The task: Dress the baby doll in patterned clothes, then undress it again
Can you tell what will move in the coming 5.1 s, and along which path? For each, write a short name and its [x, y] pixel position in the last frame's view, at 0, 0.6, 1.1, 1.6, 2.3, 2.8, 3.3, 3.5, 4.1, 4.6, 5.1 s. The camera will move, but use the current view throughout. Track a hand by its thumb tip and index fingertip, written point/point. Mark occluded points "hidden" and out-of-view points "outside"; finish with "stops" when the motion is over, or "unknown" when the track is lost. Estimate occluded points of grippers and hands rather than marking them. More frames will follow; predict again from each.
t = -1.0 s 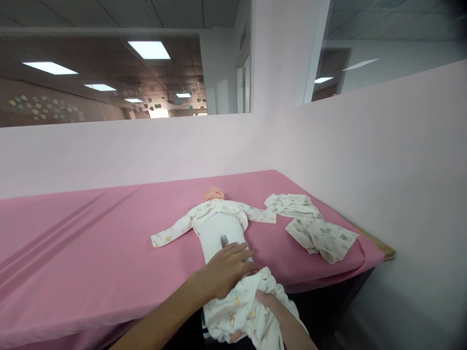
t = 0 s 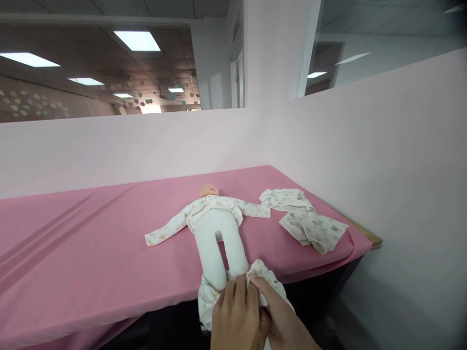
baby pants with colorful animal print: [244, 297] [243, 295] [241, 294] [234, 283] [232, 290] [224, 280] [222, 280] [222, 283] [221, 281] [223, 279] [224, 274]
left hand: [255, 308]/[255, 283] [237, 297]/[248, 282] [241, 289]/[251, 280] [230, 278]/[241, 262] unknown
right hand: [251, 273]/[244, 275] [245, 271]/[236, 275] [246, 283]/[240, 276] [250, 319]/[245, 289] [256, 259]/[252, 255] [242, 259]/[241, 258] [213, 236]/[220, 245] [207, 257]/[201, 254] [220, 244]/[220, 247] [232, 234]/[244, 239] [230, 224]/[241, 231]

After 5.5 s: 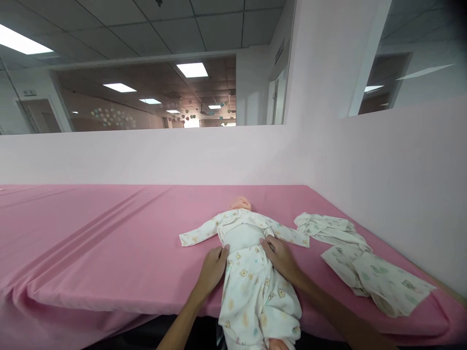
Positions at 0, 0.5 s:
left hand: [229, 246]/[221, 262] [220, 219]/[229, 223]
right hand: [261, 240]/[270, 252] [229, 251]/[231, 254]

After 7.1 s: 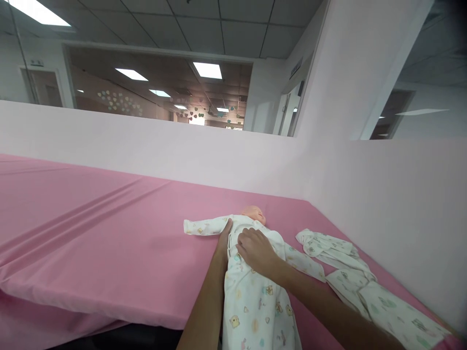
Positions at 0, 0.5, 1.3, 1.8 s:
baby pants with colorful animal print: [259, 301] [258, 300] [254, 293] [255, 290]
right hand: [241, 243]/[241, 249] [230, 253]/[235, 254] [243, 232]/[243, 237] [268, 244]/[264, 247]

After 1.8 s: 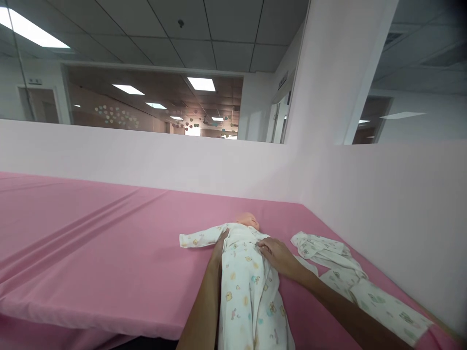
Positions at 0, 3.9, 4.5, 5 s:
baby shirt with colorful animal print: [244, 234] [249, 237] [248, 244] [251, 247]
left hand: [233, 231]/[241, 230] [235, 243]/[233, 244] [213, 256]/[223, 249] [228, 267]/[231, 274]
right hand: [262, 248]/[259, 251] [274, 259]/[276, 264] [277, 267]/[274, 264] [278, 291]/[277, 302]

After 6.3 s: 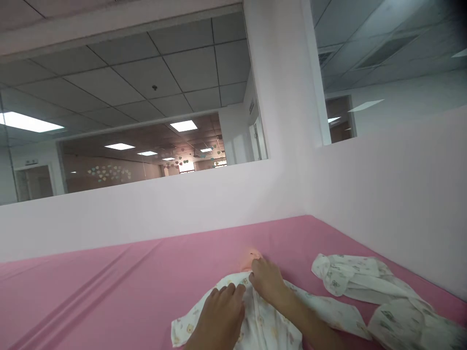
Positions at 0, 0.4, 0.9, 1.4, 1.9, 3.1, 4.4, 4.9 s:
baby shirt with colorful animal print: [258, 309] [257, 304] [256, 308] [257, 315] stops
left hand: [235, 303]/[247, 296] [247, 270]/[251, 267] [245, 273]/[252, 274] [242, 273]/[249, 275] [241, 271]/[244, 283] [255, 287]/[258, 289] [249, 281]/[251, 283] [247, 286]/[246, 288]
right hand: [256, 271]/[253, 274] [266, 273]/[261, 276] [255, 267]/[257, 275] [255, 271]/[257, 279] [258, 291]/[260, 293] [264, 284]/[267, 279] [258, 304]/[271, 304] [271, 299]/[274, 306]

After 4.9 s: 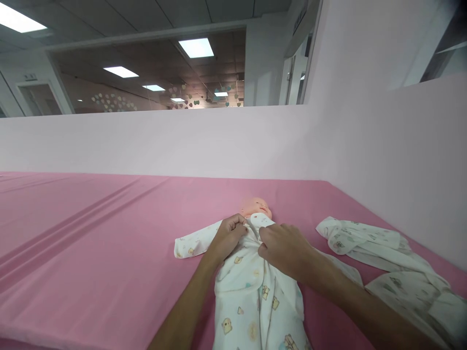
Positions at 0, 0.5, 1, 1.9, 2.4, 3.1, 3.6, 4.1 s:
baby shirt with colorful animal print: [257, 256] [260, 254] [259, 252] [259, 247] [248, 243] [211, 250] [211, 254] [216, 252]
left hand: [248, 230]/[247, 231] [259, 249]/[253, 252] [254, 243]/[263, 245] [236, 224]/[232, 236] [188, 225]/[188, 225] [203, 226]/[201, 229] [187, 230]/[189, 238] [196, 234]/[194, 244]
right hand: [271, 244]/[274, 252] [277, 240]/[283, 239] [267, 237]/[279, 247] [284, 232]/[296, 235] [338, 256]/[354, 265] [228, 246]/[216, 228] [238, 231]/[231, 221] [240, 228]/[233, 219]

